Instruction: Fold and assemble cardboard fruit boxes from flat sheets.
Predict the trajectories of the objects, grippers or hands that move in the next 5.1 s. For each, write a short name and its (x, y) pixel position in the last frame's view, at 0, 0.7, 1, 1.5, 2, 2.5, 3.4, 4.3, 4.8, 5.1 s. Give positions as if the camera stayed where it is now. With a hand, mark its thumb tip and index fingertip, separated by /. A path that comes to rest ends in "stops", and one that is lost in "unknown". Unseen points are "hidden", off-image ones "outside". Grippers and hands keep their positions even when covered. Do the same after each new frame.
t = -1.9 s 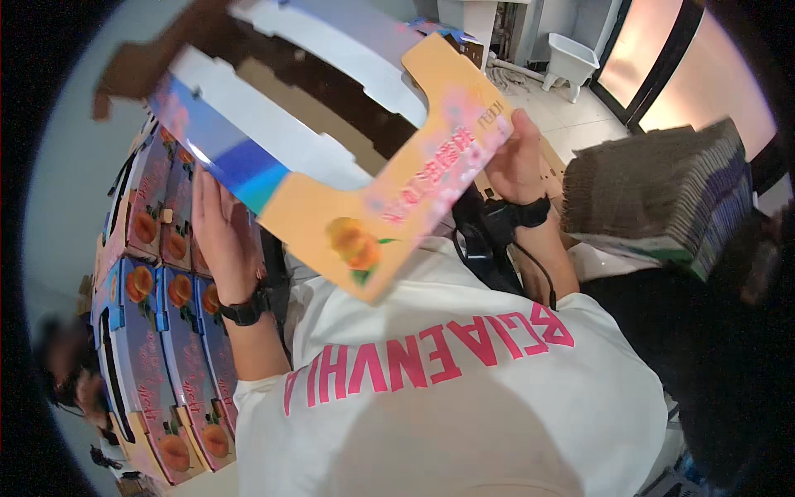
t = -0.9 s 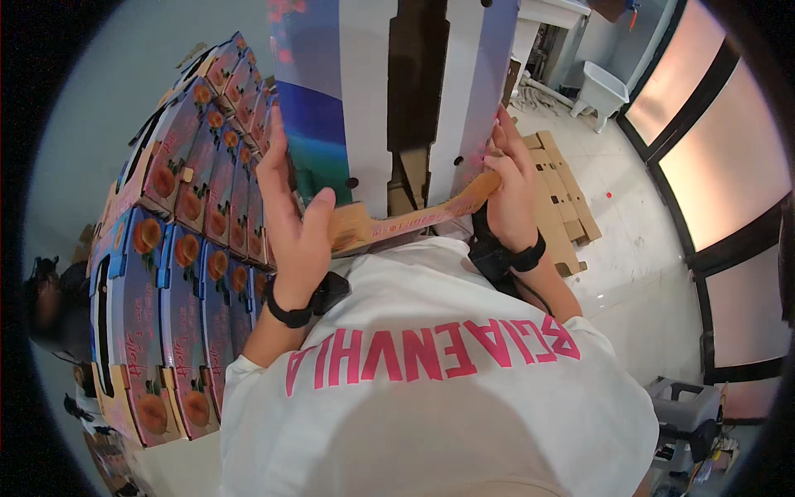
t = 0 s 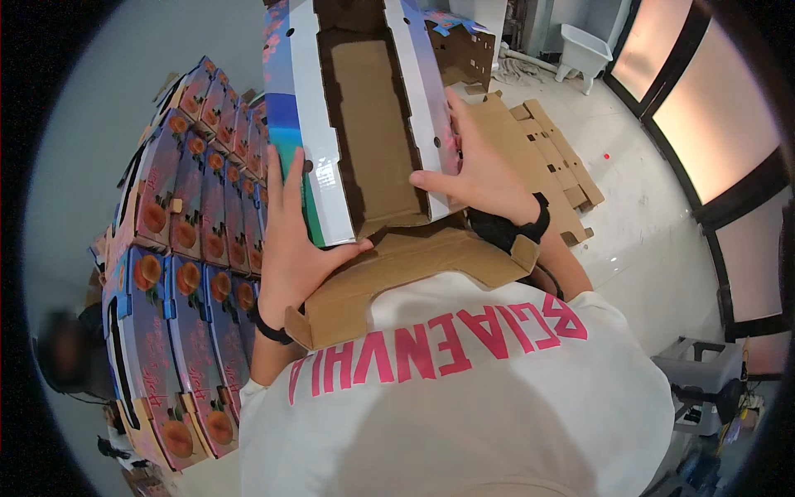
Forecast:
peach-print cardboard fruit box: (366, 143) (358, 153) (357, 152) (447, 86) (538, 167) (536, 172) (538, 185) (548, 172) (530, 162) (528, 162)
left hand: (368, 243)/(297, 147) (175, 227)/(194, 199) (181, 224)/(200, 200) (214, 207)/(236, 188) (235, 198)/(249, 191) (242, 196)/(254, 194) (253, 196)/(262, 192) (255, 204)/(264, 200) stops
right hand: (418, 179)/(453, 95) (522, 122)/(506, 121) (517, 123)/(505, 125) (572, 122)/(563, 116) (528, 180)/(519, 180) (521, 174)/(509, 171) (551, 258)/(560, 247) (539, 246)/(548, 240) (547, 215)/(554, 214) (553, 221)/(568, 225)

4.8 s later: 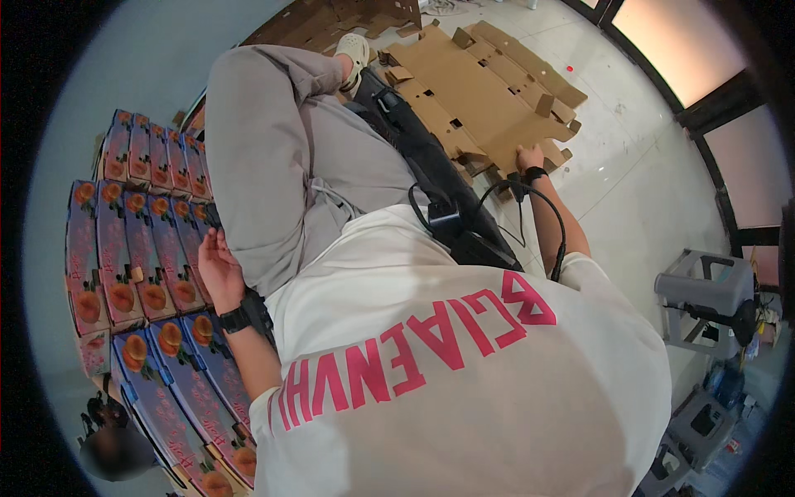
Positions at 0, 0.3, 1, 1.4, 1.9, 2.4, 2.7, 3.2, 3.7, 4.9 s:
peach-print cardboard fruit box: (82, 258) (82, 258) (82, 258) (82, 258) (82, 258) (86, 276) (72, 251) (255, 122) (253, 149) (238, 168)
left hand: (205, 238)/(211, 231) (206, 237)/(211, 231) (205, 236)/(211, 226) (133, 311)/(117, 319) (201, 354)/(177, 334) (87, 235)/(72, 240) (78, 249)/(58, 254) (286, 218)/(240, 150) (258, 262)/(205, 209) (245, 295)/(176, 247)
right hand: (516, 145)/(525, 141) (525, 149)/(542, 150) (504, 206)/(504, 192) (518, 191)/(524, 174) (508, 187)/(514, 171) (512, 195)/(517, 184) (511, 187)/(519, 175) (485, 73)/(469, 56) (380, 186)/(340, 126) (386, 198)/(367, 129)

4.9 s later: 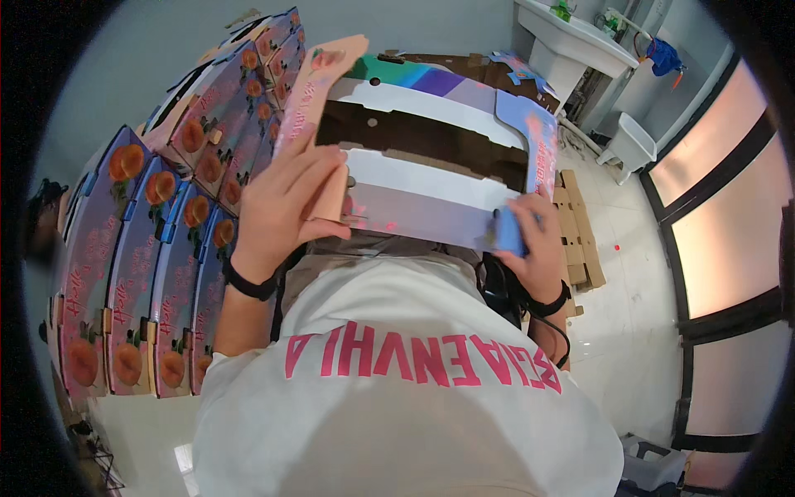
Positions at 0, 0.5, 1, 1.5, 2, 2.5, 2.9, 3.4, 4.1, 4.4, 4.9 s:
peach-print cardboard fruit box: (416, 152) (420, 146) (420, 158) (409, 168) (416, 179) (465, 164) (583, 194) (546, 233) (549, 224) (557, 235) (557, 235)
peach-print cardboard fruit box: (93, 261) (93, 261) (93, 261) (93, 261) (93, 261) (93, 261) (93, 261) (93, 261) (93, 261) (93, 261) (92, 240)
left hand: (351, 235)/(336, 152) (287, 165)/(281, 119) (306, 174)/(297, 132) (280, 171)/(272, 156) (255, 159)/(262, 150) (244, 153)/(277, 136) (301, 166)/(331, 162) (321, 178)/(335, 178) (320, 177)/(333, 178) (308, 168)/(309, 161) (89, 227)/(61, 238)
right hand: (483, 254)/(506, 203) (480, 257)/(501, 201) (514, 167)/(529, 119) (570, 177)/(591, 141) (573, 248)/(573, 257) (573, 229)/(566, 221) (585, 249)/(585, 249) (533, 295)/(537, 296) (536, 277)/(548, 281) (513, 338)/(520, 340) (498, 339)/(503, 340)

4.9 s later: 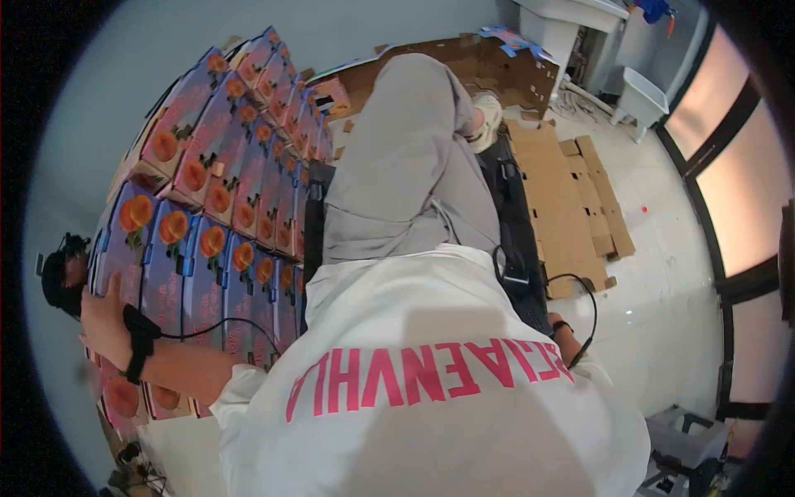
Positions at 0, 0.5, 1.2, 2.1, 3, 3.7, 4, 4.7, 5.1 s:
peach-print cardboard fruit box: (118, 286) (108, 266) (181, 84) (437, 119) (399, 153) (399, 161) (402, 166) (402, 175) (410, 189)
left hand: (113, 275)/(88, 290) (116, 259)/(88, 280) (182, 210)/(85, 167) (406, 196)/(415, 117) (349, 250)/(328, 194) (349, 263)/(316, 200) (309, 222)/(292, 158) (328, 125)/(335, 68) (216, 172)/(227, 153)
right hand: (536, 319)/(542, 319) (527, 316)/(525, 324) (534, 308)/(530, 314) (545, 283)/(548, 276) (474, 252)/(476, 192) (486, 264)/(496, 193) (520, 220)/(510, 151) (498, 121)/(499, 77) (582, 178)/(576, 162)

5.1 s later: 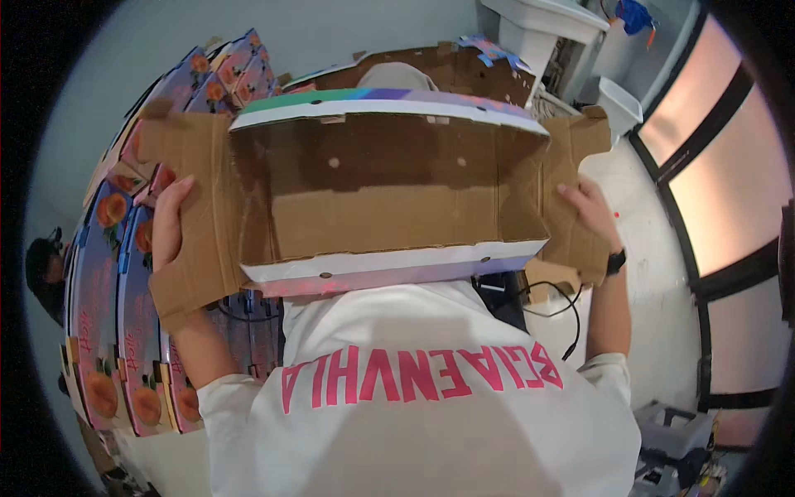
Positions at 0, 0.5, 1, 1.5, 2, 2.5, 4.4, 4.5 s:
peach-print cardboard fruit box: (388, 199) (391, 199) (386, 225) (398, 209) (432, 176) (551, 172) (552, 205) (552, 205)
peach-print cardboard fruit box: (94, 304) (94, 304) (94, 304) (94, 304) (94, 304) (94, 304) (94, 304) (92, 278)
left hand: (195, 179)/(205, 159) (194, 176)/(209, 170) (201, 168)/(224, 157) (271, 214)/(286, 210) (291, 198)/(302, 196) (302, 199)/(312, 198) (83, 240)/(56, 250) (73, 258)/(46, 276)
right hand: (557, 187)/(551, 172) (564, 196)/(564, 200) (535, 201)/(529, 205) (532, 214)/(525, 221) (537, 218)/(523, 213) (560, 248)/(558, 251) (523, 300)/(537, 293) (523, 299)/(537, 292)

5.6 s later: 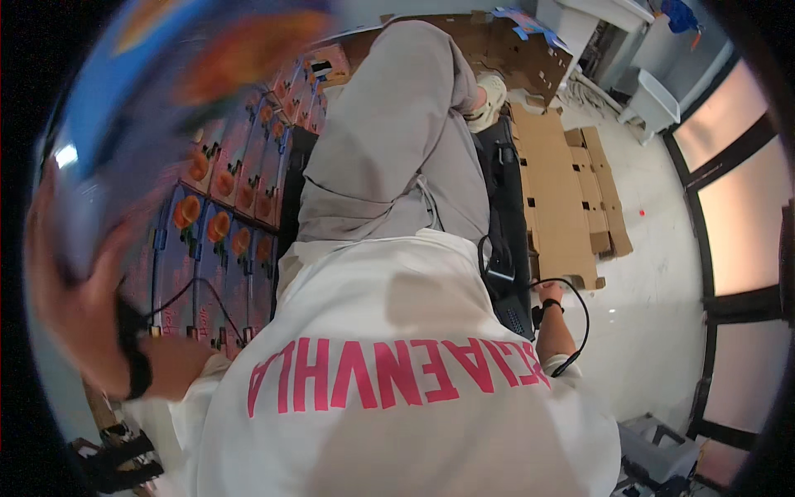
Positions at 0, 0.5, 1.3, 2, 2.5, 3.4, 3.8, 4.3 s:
peach-print cardboard fruit box: (161, 112) (390, 114) (404, 154) (406, 148) (410, 144) (402, 149) (394, 162) (400, 162)
left hand: (143, 214)/(81, 141) (361, 222)/(363, 127) (318, 223)/(303, 151) (337, 229)/(320, 165) (336, 231)/(314, 165) (290, 101)/(295, 36) (272, 124)/(262, 54) (275, 120)/(266, 56)
right hand: (531, 285)/(544, 287) (535, 283)/(548, 279) (597, 222)/(604, 189) (481, 235)/(497, 180) (490, 246)/(509, 186) (491, 109)/(498, 47) (498, 114)/(505, 62) (495, 114)/(502, 69)

